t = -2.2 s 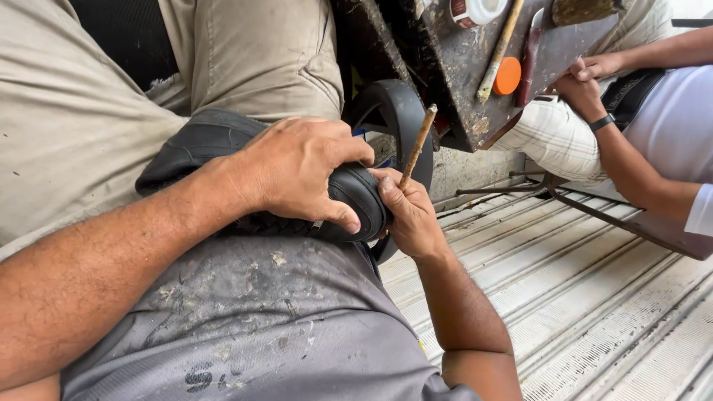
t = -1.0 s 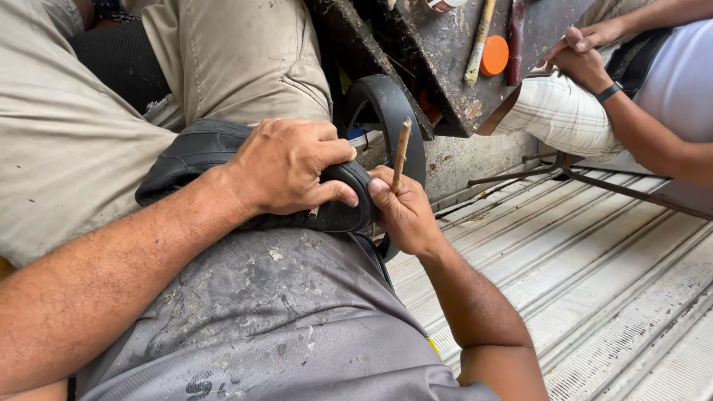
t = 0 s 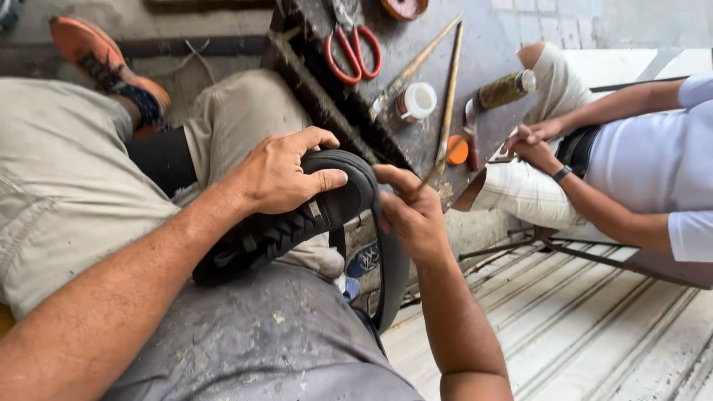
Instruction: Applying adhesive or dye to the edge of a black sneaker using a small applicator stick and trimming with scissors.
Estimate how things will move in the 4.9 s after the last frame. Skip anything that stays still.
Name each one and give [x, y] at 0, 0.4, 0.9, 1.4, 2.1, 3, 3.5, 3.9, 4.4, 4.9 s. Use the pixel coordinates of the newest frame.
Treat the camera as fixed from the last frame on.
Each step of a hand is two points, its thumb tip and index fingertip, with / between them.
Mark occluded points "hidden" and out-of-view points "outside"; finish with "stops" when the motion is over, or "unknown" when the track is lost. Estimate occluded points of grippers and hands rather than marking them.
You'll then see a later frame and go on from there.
black sneaker: [287, 218] [281, 201] [277, 211] [274, 211] [305, 234] [305, 235] [307, 232] [306, 236] [304, 235] [297, 239]
thin wooden applicator brush: [424, 185] [421, 146] [500, 117] [495, 107] [496, 221] [454, 229] [456, 234] [449, 248] [454, 235] [422, 195]
left hand: [349, 178]/[338, 149] [349, 158]/[318, 140] [335, 160]/[322, 143] [337, 167]/[321, 151] [373, 191]/[355, 175] [379, 196]/[354, 177] [380, 196]/[353, 176] [381, 198]/[354, 178] [379, 198]/[357, 175] [368, 229]/[366, 188]
right hand: [380, 198]/[374, 170] [393, 145]/[385, 131] [449, 109]/[455, 101] [452, 102]/[462, 97] [451, 206]/[470, 207] [405, 196]/[411, 205] [409, 201]/[412, 213] [408, 210]/[406, 223] [406, 198]/[408, 208] [407, 203]/[383, 193]

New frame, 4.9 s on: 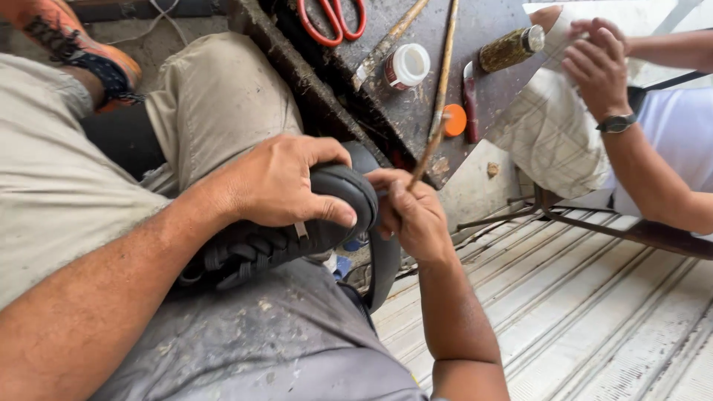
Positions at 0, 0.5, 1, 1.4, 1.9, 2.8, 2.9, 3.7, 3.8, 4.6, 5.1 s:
black sneaker: [278, 231] [262, 233] [264, 237] [265, 237] [253, 222] [257, 229] [250, 222] [255, 179] [254, 179] [259, 182] [276, 184]
thin wooden applicator brush: [417, 177] [386, 180] [377, 178] [366, 169] [373, 163] [363, 154] [375, 159] [467, 109] [511, 102] [488, 62] [496, 104]
left hand: [355, 219]/[354, 171] [343, 217]/[340, 166] [354, 223]/[345, 172] [360, 226]/[352, 185] [330, 191]/[323, 147] [331, 203]/[324, 160] [325, 188]/[317, 145] [304, 127]/[286, 73] [302, 125]/[287, 73] [296, 143]/[293, 84] [319, 153]/[315, 89]
right hand: [400, 186]/[374, 175] [367, 192]/[335, 195] [362, 185]/[365, 210] [350, 179]/[367, 205] [346, 181]/[314, 175] [330, 167]/[341, 192] [339, 177]/[327, 168] [452, 96]/[417, 100] [476, 87]/[449, 96] [444, 60]/[454, 52] [488, 86]/[491, 95]

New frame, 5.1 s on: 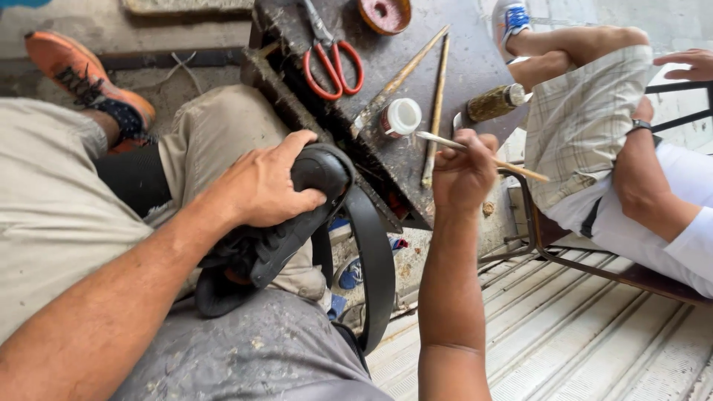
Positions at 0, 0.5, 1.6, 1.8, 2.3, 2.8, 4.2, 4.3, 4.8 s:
black sneaker: [276, 227] [286, 234] [285, 238] [286, 238] [286, 238] [286, 239] [282, 232] stops
thin wooden applicator brush: [481, 156] [451, 225] [386, 250] [389, 250] [396, 254] [398, 258] [443, 220] [433, 212] [432, 203]
left hand: [318, 200]/[316, 141] [329, 203]/[332, 149] [320, 195]/[328, 153] [321, 198]/[328, 155] [322, 194]/[327, 150] [323, 196]/[327, 151] [321, 199]/[324, 146] stops
right hand: [474, 140]/[477, 148] [404, 213]/[416, 207] [369, 209]/[357, 218] [367, 206]/[357, 215] [370, 207]/[360, 218] [371, 216]/[360, 224] [385, 193]/[393, 197] [379, 187]/[388, 191] [380, 179]/[389, 184]

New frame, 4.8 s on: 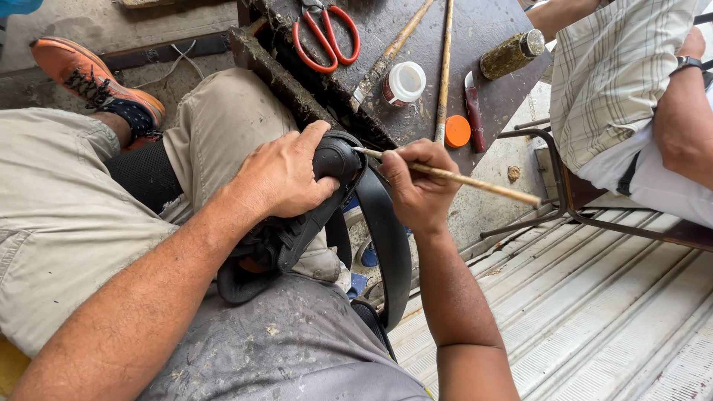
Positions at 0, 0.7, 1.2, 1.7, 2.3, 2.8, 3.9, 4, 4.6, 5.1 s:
black sneaker: [293, 216] [292, 217] [291, 217] [254, 226] [224, 232] [238, 234] [239, 238] [239, 238] [238, 240] [248, 237]
thin wooden applicator brush: [446, 175] [458, 191] [458, 204] [515, 194] [341, 102] [332, 129] [361, 214] [358, 214] [353, 211] [376, 160]
left hand: [329, 181]/[327, 125] [329, 182]/[326, 126] [327, 184]/[324, 128] [299, 187]/[277, 121] [271, 198]/[243, 133] [302, 189]/[281, 140] [306, 186]/[289, 143] [307, 187]/[290, 143] [315, 191]/[295, 148] [315, 200]/[297, 151]
right hand: [388, 155]/[398, 160] [394, 166]/[405, 174] [400, 173]/[409, 181] [438, 189]/[432, 175] [295, 134]/[270, 127] [290, 146]/[299, 154] [325, 201]/[308, 187] [321, 207]/[306, 188] [314, 213]/[294, 177] [331, 165]/[307, 147]

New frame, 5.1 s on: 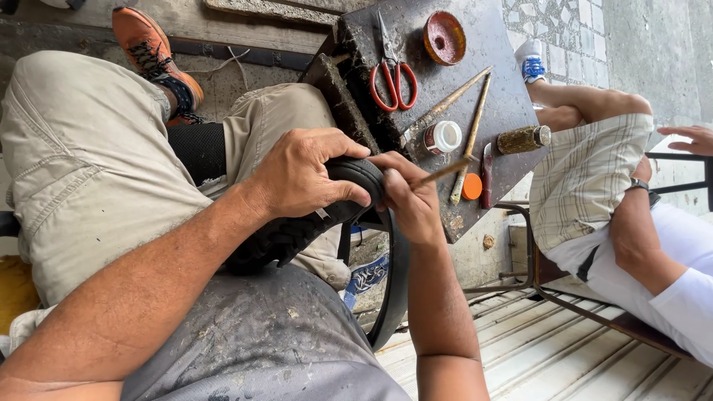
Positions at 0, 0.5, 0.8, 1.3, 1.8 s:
black sneaker: [303, 216] [314, 223] [315, 223] [298, 201] [292, 197]
thin wooden applicator brush: [426, 182] [407, 172] [395, 173] [411, 156] [389, 157]
left hand: [374, 198]/[370, 156] [386, 223]/[384, 151] [383, 222]/[381, 138] [344, 152]/[336, 97] [339, 146]/[325, 93]
right hand: [389, 176]/[369, 157] [371, 178]/[385, 193] [369, 176]/[387, 191] [372, 154]/[350, 138] [360, 147]/[344, 144]

